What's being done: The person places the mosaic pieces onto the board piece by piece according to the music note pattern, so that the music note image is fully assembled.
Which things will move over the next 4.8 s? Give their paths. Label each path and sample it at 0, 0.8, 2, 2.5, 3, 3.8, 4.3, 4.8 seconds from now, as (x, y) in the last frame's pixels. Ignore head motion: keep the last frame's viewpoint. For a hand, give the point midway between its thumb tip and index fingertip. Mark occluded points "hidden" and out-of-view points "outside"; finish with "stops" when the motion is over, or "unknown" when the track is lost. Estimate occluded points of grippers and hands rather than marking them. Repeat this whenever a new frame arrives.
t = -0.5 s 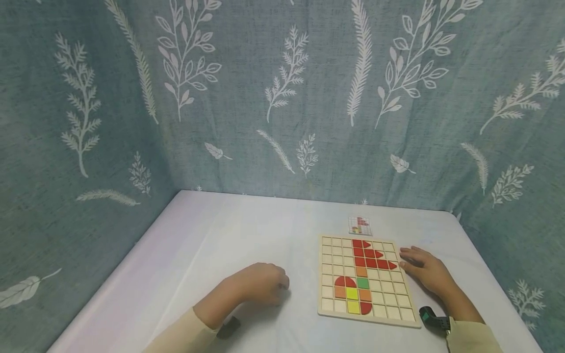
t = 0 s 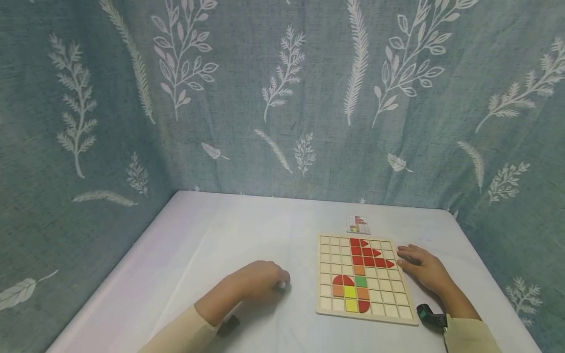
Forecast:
green quarter-circle mosaic piece: (282, 286) (289, 285) (296, 286) (315, 291) (338, 304) stops
left hand: (277, 288) (281, 285) (286, 288) (307, 294) (329, 307) (330, 297) stops

